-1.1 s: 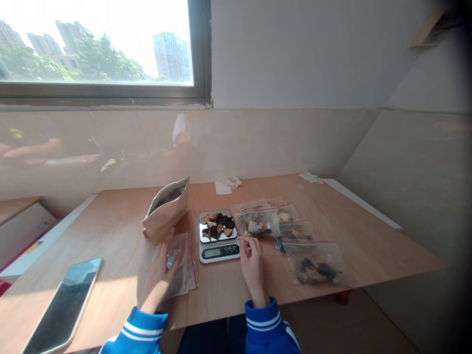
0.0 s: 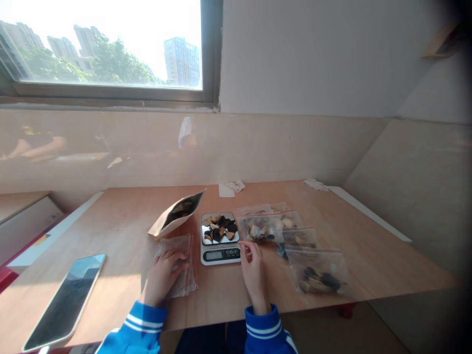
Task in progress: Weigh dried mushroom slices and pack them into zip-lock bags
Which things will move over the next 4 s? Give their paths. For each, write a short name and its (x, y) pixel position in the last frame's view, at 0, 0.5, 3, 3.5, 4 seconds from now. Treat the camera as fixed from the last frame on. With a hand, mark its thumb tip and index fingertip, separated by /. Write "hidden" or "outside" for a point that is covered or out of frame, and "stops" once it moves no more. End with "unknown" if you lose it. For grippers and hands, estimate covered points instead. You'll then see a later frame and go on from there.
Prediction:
brown kraft paper pouch: (176, 215) (176, 222) (176, 233) (173, 224) (169, 214)
left hand: (187, 262)/(187, 260) (178, 247)/(171, 236) (147, 224)/(149, 227) unknown

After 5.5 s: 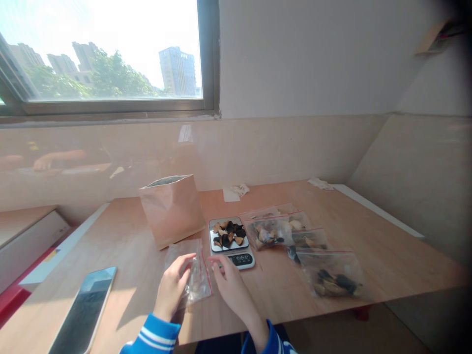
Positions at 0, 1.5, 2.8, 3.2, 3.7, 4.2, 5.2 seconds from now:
clear zip-lock bag: (192, 272) (204, 252) (205, 257) (200, 253) (202, 252) (202, 253) (203, 257)
portion of dried mushroom slices: (229, 234) (234, 233) (212, 239) (225, 232) (225, 232) (230, 224) (207, 215)
left hand: (192, 267)/(196, 256) (200, 245)/(193, 241) (205, 246)/(197, 243) (194, 245)/(189, 244) (196, 245)/(190, 243) (198, 244)/(192, 240) (200, 244)/(195, 239)
right hand: (215, 262)/(209, 259) (239, 239)/(238, 226) (212, 226)/(205, 221) (225, 226)/(223, 218) (224, 237)/(219, 227) (230, 223)/(226, 218) (203, 216)/(200, 210)

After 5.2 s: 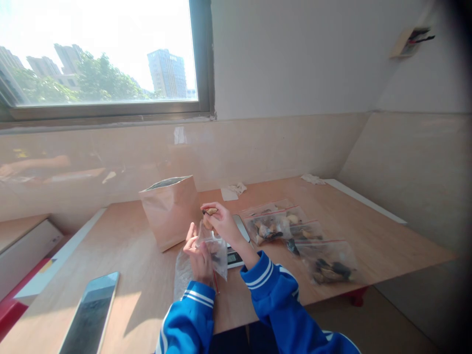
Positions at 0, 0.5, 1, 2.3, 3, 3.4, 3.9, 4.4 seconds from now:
clear zip-lock bag: (212, 252) (212, 252) (209, 252) (211, 259) (210, 254) (215, 241) (235, 253) (243, 264)
portion of dried mushroom slices: (210, 213) (212, 224) (208, 255) (211, 261) (210, 255) (216, 244) (235, 257) (243, 265)
left hand: (204, 242)/(199, 238) (204, 244)/(198, 243) (198, 249)/(191, 247) (204, 249)/(196, 247) (201, 249)/(194, 249) (194, 245)/(187, 238) (223, 245)/(224, 241) (218, 256)/(219, 254)
right hand: (205, 215)/(202, 209) (213, 229)/(206, 218) (221, 217)/(218, 210) (203, 228)/(200, 230) (213, 252)/(218, 228) (230, 238)/(229, 223) (267, 242)/(255, 233) (274, 247)/(262, 244)

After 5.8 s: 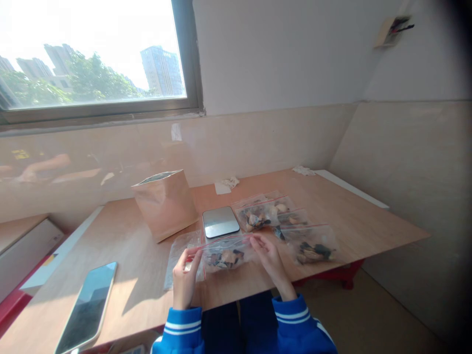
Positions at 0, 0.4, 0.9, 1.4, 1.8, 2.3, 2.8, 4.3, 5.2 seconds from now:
left hand: (202, 252)/(202, 252) (206, 254)/(205, 252) (205, 254)/(205, 256) (205, 252)/(204, 252) (205, 253)/(205, 254) (211, 256)/(210, 253) (211, 257)/(211, 254) (215, 258)/(215, 256) (223, 257)/(225, 256)
right hand: (251, 239)/(246, 238) (248, 240)/(246, 239) (251, 240)/(249, 240) (244, 243)/(240, 239) (241, 243)/(239, 243) (239, 248)/(235, 245) (238, 249)/(234, 249) (232, 252)/(232, 253) (230, 252)/(229, 253)

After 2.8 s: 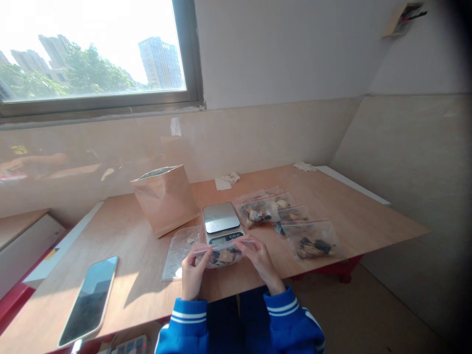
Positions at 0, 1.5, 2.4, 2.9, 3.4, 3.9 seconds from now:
clear zip-lock bag: (223, 255) (223, 259) (227, 259) (226, 257) (230, 256) (239, 256)
portion of dried mushroom slices: (224, 257) (224, 261) (228, 261) (227, 259) (231, 258) (241, 261)
left hand: (211, 252)/(211, 249) (215, 253)/(215, 251) (223, 252)/(225, 251) (225, 251)/(226, 250) (224, 247)/(225, 246) (202, 243)/(222, 245)
right hand: (238, 244)/(234, 244) (232, 247)/(232, 248) (231, 248)/(229, 248) (228, 249)/(228, 249) (237, 242)/(231, 247) (267, 226)/(256, 241)

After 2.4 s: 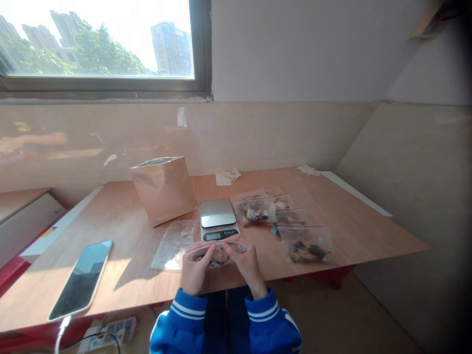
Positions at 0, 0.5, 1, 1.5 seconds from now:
clear zip-lock bag: (218, 255) (218, 252) (222, 252) (231, 252)
portion of dried mushroom slices: (219, 257) (218, 255) (223, 254) (232, 257)
left hand: (215, 247)/(217, 246) (217, 246)/(218, 246) (217, 242)/(218, 241) (195, 236)/(215, 240)
right hand: (223, 243)/(222, 243) (220, 244)/(221, 244) (230, 239)/(224, 243) (262, 226)/(249, 239)

